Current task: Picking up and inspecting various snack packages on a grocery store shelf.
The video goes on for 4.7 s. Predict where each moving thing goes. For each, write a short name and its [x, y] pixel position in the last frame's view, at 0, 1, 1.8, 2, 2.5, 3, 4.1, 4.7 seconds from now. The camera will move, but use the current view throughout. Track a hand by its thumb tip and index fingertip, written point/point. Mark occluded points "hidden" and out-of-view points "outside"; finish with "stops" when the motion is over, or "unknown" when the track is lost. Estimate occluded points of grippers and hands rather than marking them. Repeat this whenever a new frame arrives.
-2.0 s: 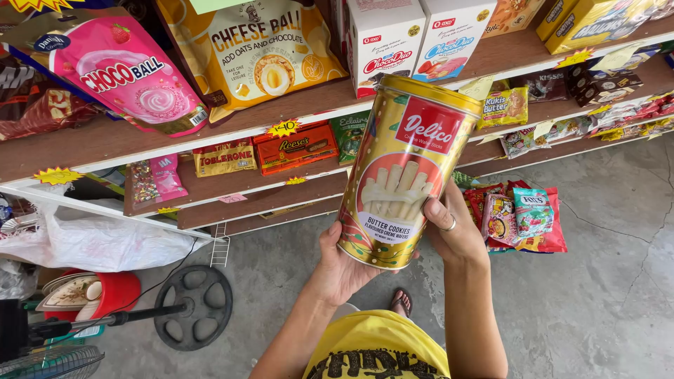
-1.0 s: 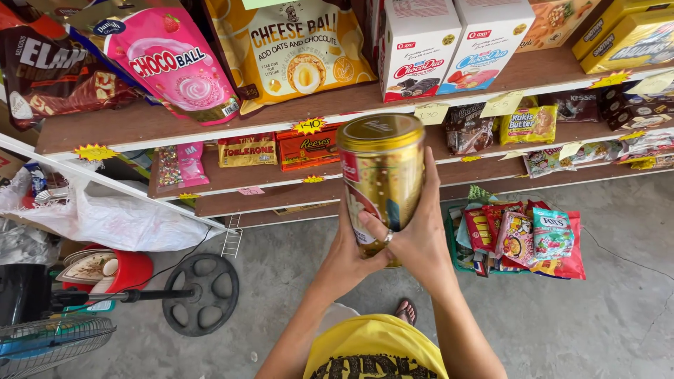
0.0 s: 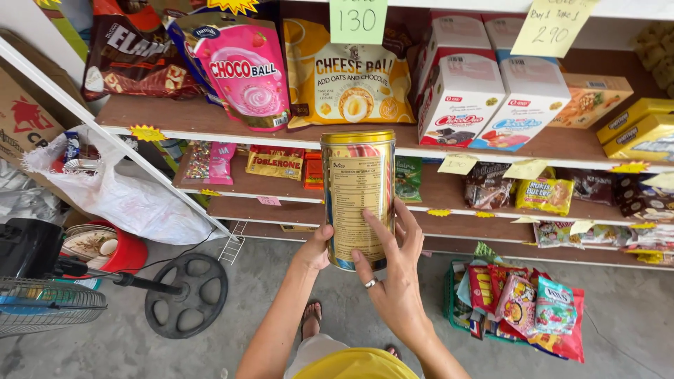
gold Delico wafer tin: [359, 200] [370, 198] [369, 197] [360, 190] [360, 175] [373, 161] [387, 153] [395, 171]
left hand: [330, 228]/[364, 208] [385, 251]/[328, 199] [379, 262]/[343, 196] [377, 252]/[328, 189] [371, 245]/[313, 178] [371, 235]/[314, 160] [371, 221]/[333, 141] [368, 238]/[356, 155]
right hand: [354, 254]/[368, 213] [366, 217]/[383, 186] [398, 209]/[382, 175] [382, 204]/[387, 166] [345, 217]/[381, 165] [345, 203]/[383, 148] [362, 174]/[403, 143] [365, 195]/[415, 162]

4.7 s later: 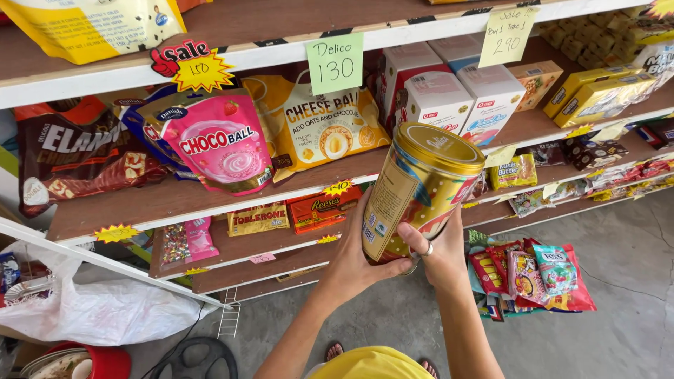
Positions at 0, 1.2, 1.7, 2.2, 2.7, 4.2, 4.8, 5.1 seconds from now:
gold Delico wafer tin: [417, 194] [447, 268] [485, 284] [504, 274] [506, 267] [647, 315] [631, 316] [620, 312]
left hand: [413, 267]/[369, 189] [437, 295]/[429, 261] [472, 305]/[456, 281] [496, 297]/[478, 272] [510, 306]/[475, 258] [670, 335]/[667, 260] [655, 340]/outside [637, 334]/[647, 287]
right hand: [402, 226]/[429, 180] [460, 267]/[461, 251] [507, 277]/[498, 268] [515, 270]/[511, 258] [516, 275]/[517, 244] outside/[579, 261] [642, 323]/[566, 261] [638, 331]/[569, 266]

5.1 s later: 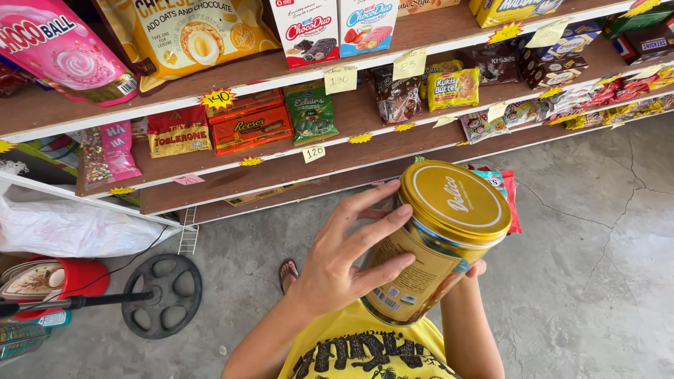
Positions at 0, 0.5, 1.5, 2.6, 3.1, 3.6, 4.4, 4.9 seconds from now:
gold Delico wafer tin: [435, 242] [424, 228] [362, 187] [295, 181] [300, 166] [255, 136] [215, 152] [205, 164]
left hand: [413, 262]/[408, 213] [396, 249]/[384, 188] [371, 241]/[330, 185] [301, 232]/[281, 177] [297, 214]/[282, 161] [215, 174]/[258, 160] [186, 173]/[217, 163] [158, 180]/[184, 169]
right hand: [469, 263]/[434, 198] [454, 261]/[431, 198] [351, 201]/[370, 164] [286, 198]/[310, 152] [297, 176]/[315, 141] [242, 139]/[261, 109] [204, 151]/[226, 86] [183, 123]/[194, 97]

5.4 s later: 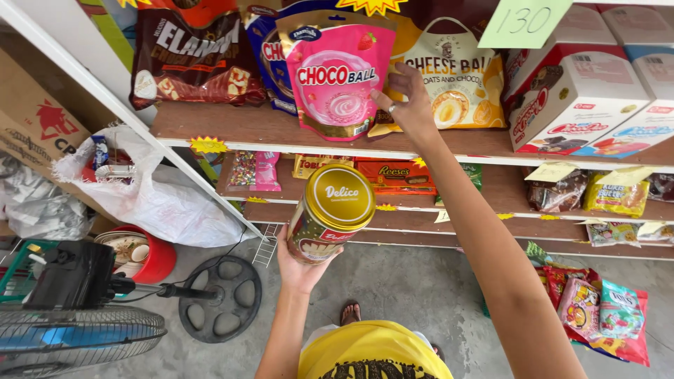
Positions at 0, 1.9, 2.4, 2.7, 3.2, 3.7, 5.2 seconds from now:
gold Delico wafer tin: [330, 214] outside outside outside outside hidden hidden
left hand: [284, 225]/[313, 211] [321, 212]/[345, 193] [321, 196]/[333, 181] [302, 162]/[303, 145] [336, 122]/[294, 96] [334, 120]/[315, 91] [300, 89]/[295, 79]
right hand: [373, 95]/[399, 65] outside unknown

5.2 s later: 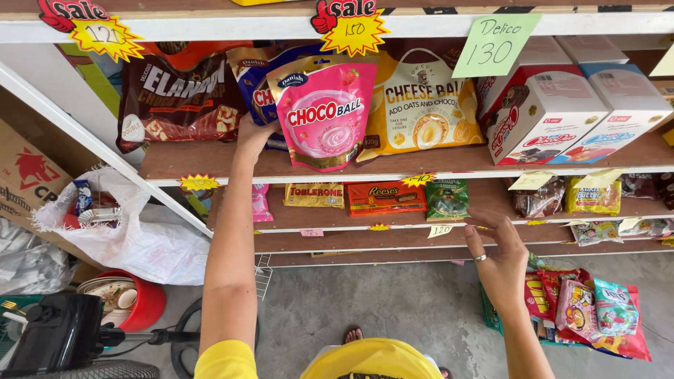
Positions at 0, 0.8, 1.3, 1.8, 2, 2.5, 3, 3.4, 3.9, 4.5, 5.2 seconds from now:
blue Choco Ball pouch: [261, 97] [171, 179] [360, 247] outside outside outside outside outside outside outside outside
left hand: [285, 120]/[279, 111] [195, 201]/[182, 202] [322, 250]/[313, 240] [493, 268]/[487, 254] [539, 300]/[524, 279] [596, 327]/[575, 314] [637, 363]/[606, 328] [634, 353]/[600, 326] [651, 353]/[613, 325] [653, 360]/[615, 331] [658, 351]/[626, 328]
right hand: [468, 229]/[474, 216] [423, 237]/[426, 218] [386, 257]/[382, 227] [531, 292]/[530, 268] [575, 307]/[578, 284] [637, 343]/[624, 311] [664, 351]/[661, 334] outside/[669, 326] [671, 343]/[673, 330] outside [672, 349]/[671, 320]

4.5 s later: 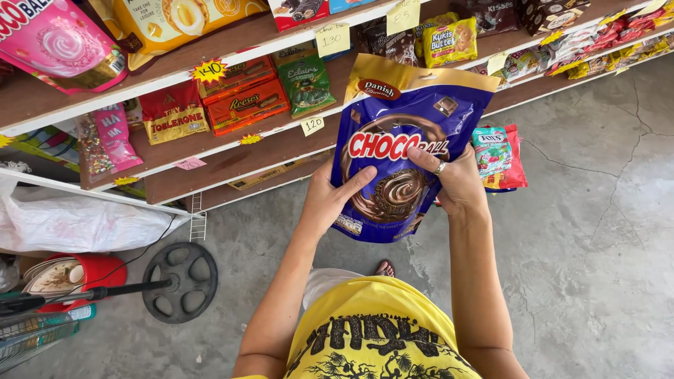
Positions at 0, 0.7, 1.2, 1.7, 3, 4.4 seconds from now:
blue Choco Ball pouch: [400, 151] [393, 160] [387, 169] [389, 151] [381, 147] [383, 149]
left hand: [371, 172]/[368, 161] [368, 162]/[366, 153] [366, 162]/[363, 156] [362, 190]/[355, 171] [354, 178]/[350, 176] [357, 180]/[353, 174]
right hand: [410, 152]/[416, 124] [402, 159]/[410, 133] [392, 165]/[402, 132] [404, 146]/[407, 129] [401, 153]/[401, 143] [389, 175]/[394, 149]

